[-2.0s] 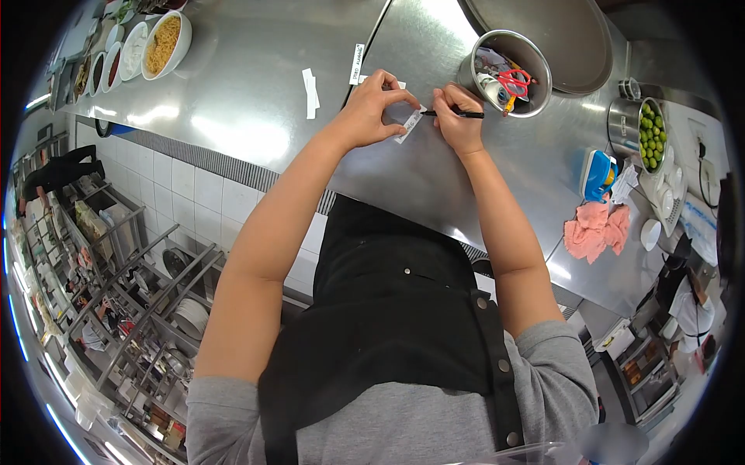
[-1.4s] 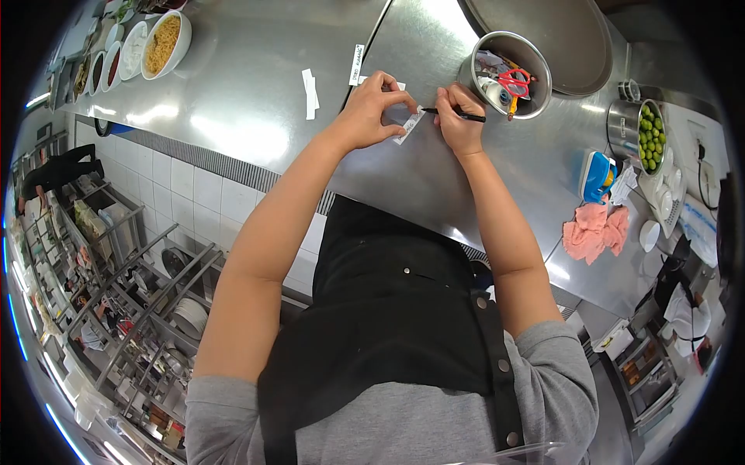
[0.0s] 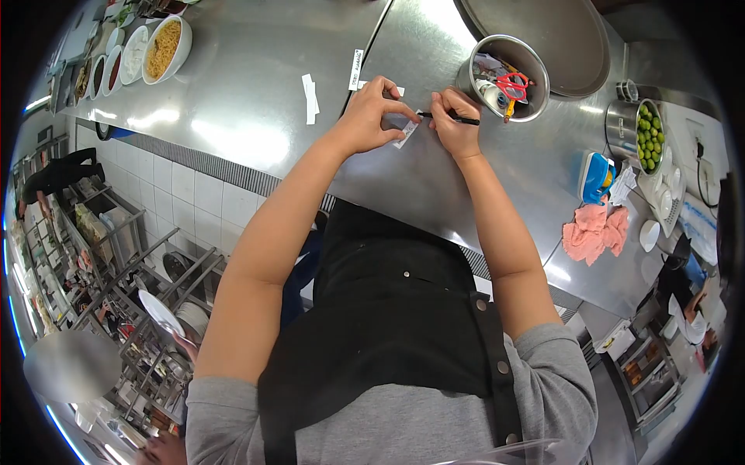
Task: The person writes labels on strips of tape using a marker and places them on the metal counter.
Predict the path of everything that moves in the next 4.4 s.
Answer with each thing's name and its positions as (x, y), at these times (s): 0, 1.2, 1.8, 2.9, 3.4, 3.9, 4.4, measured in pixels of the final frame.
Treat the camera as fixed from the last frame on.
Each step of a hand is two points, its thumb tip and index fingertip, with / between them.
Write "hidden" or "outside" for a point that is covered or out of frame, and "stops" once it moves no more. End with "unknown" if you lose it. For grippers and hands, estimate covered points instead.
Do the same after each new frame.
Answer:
black marker: (449, 117) (411, 170) (444, 140) (417, 221) (405, 181) (413, 198) (413, 191)
black marker cap: hidden hidden (368, 129) (364, 216) (389, 218) (399, 231) (404, 225)
white label strip: (407, 131) (402, 110) (380, 93) stops
right hand: (431, 97)/(445, 114) (406, 149)/(388, 129) (420, 126)/(416, 114) (385, 222)/(390, 221) (398, 166)/(396, 187) (400, 184)/(401, 204) (402, 178)/(404, 198)

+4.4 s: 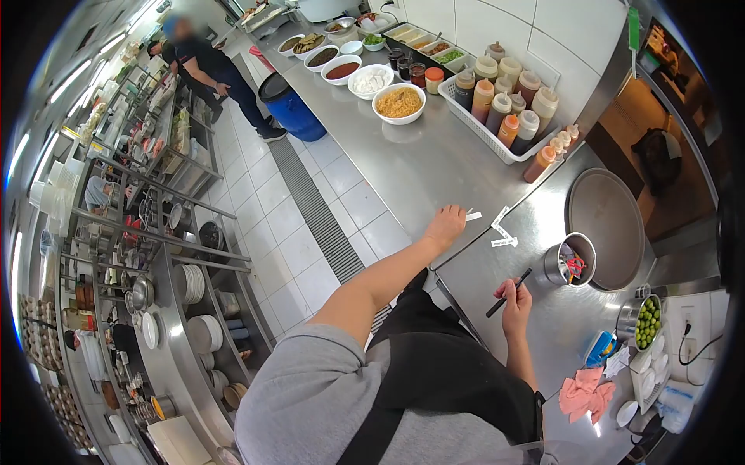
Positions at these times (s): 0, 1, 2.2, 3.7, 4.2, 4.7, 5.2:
black marker: (511, 291) (530, 274) (541, 293) (521, 283) stops
white label strip: (471, 216) (501, 274) (520, 273) stops
left hand: (456, 223)/(458, 217) (499, 274)/(497, 268) (506, 280)/(511, 275) (499, 275)/(511, 267) stops
right hand: (510, 280)/(502, 294) (518, 272)/(520, 268) (542, 287)/(531, 286) (515, 265)/(519, 277) stops

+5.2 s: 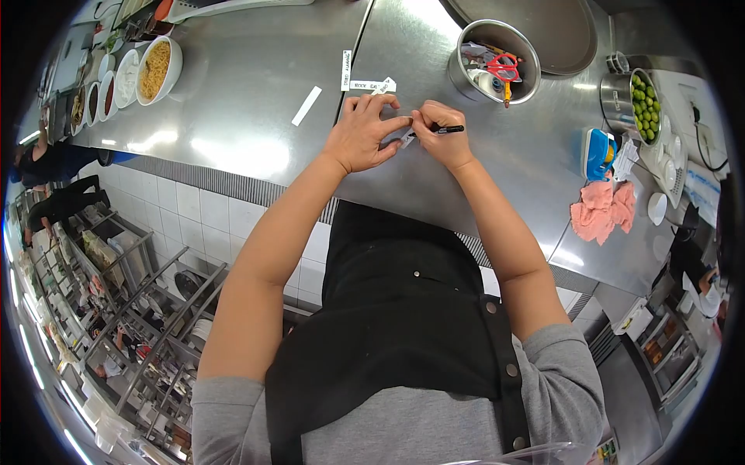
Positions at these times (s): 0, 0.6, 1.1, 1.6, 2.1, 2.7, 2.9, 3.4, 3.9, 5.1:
right hand: (413, 114)/(431, 125) (416, 114)/(434, 125) (417, 113)/(434, 124) (419, 111)/(435, 125) (420, 110)/(436, 124) (422, 108)/(438, 123) (430, 105)/(444, 121) (421, 108)/(439, 121) (429, 105)/(443, 121) (428, 106)/(442, 119)

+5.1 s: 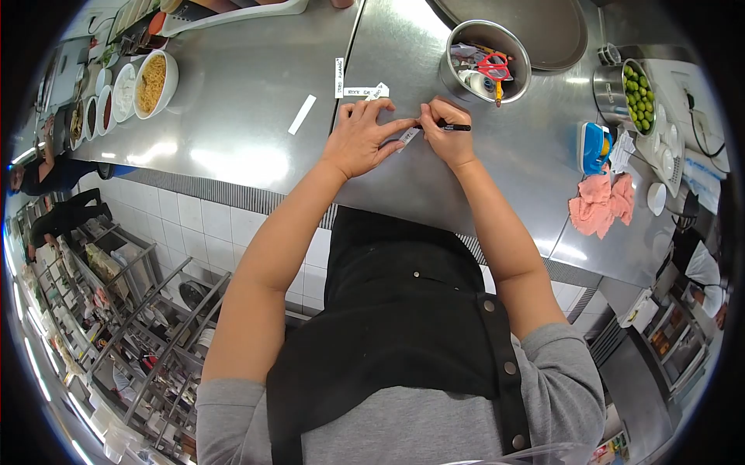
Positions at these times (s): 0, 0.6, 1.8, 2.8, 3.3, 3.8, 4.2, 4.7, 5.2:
black marker: (443, 127) (444, 127) (430, 163) (416, 144) (419, 141) (424, 147) (422, 149) (447, 156) (423, 173)
black marker cap: hidden hidden hidden (354, 162) (351, 165) (351, 169) (346, 168) (363, 171) (378, 189)
left hand: (402, 145)/(413, 123) (402, 145)/(412, 124) (362, 194)/(362, 157) (357, 166)/(367, 147) (364, 165)/(370, 152) (372, 167)/(371, 156) (371, 167)/(366, 155) (385, 177)/(379, 159) (393, 193)/(395, 182)
right hand: (421, 109)/(435, 122) (420, 108)/(435, 122) (411, 158)/(419, 162) (398, 144)/(402, 137) (401, 145)/(407, 138) (404, 148)/(411, 141) (404, 149)/(410, 142) (429, 160)/(436, 158) (408, 185)/(414, 181)

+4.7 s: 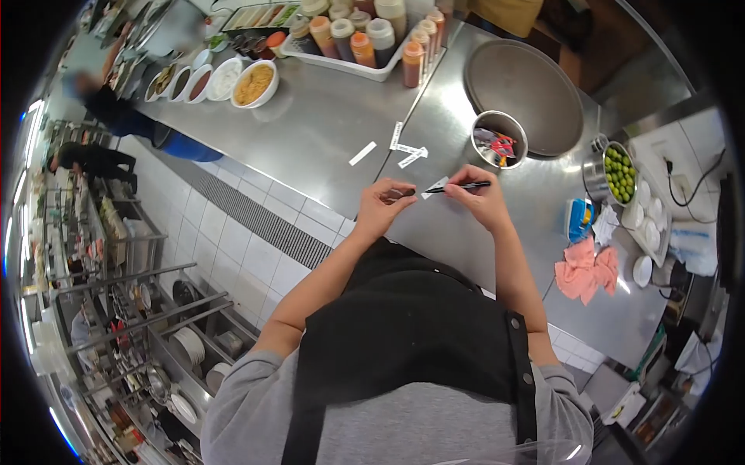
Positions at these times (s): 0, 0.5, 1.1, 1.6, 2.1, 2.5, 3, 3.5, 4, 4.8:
black marker: (459, 187) (441, 203) (466, 193) (435, 196) (444, 178) (465, 179) (472, 212) (493, 209) (466, 199) (450, 192)
black marker cap: (400, 193) (407, 208) (459, 212) (425, 196) hidden hidden hidden hidden hidden hidden
white label strip: (434, 188) (434, 188) (434, 188) (431, 169) (424, 151) stops
white label strip: (362, 153) (362, 153) (362, 153) (365, 150) (369, 148) (440, 189) (441, 185) (443, 183) (441, 186) (432, 191)
left hand: (414, 200)/(413, 188) (417, 214)/(420, 206) (415, 199)/(414, 190) (362, 157)/(355, 155) (375, 158)/(368, 158) (434, 198)/(426, 190) (453, 229)/(458, 225) (439, 203)/(446, 194) (428, 192)/(443, 180) (424, 191)/(438, 179)
right hand: (447, 188)/(451, 188) (429, 209)/(434, 207) (453, 195)/(448, 185) (436, 199)/(431, 176) (442, 185)/(434, 167) (444, 187)/(446, 179) (465, 197)/(443, 206) (498, 193)/(476, 198) (449, 182)/(455, 195) (434, 179)/(446, 189)

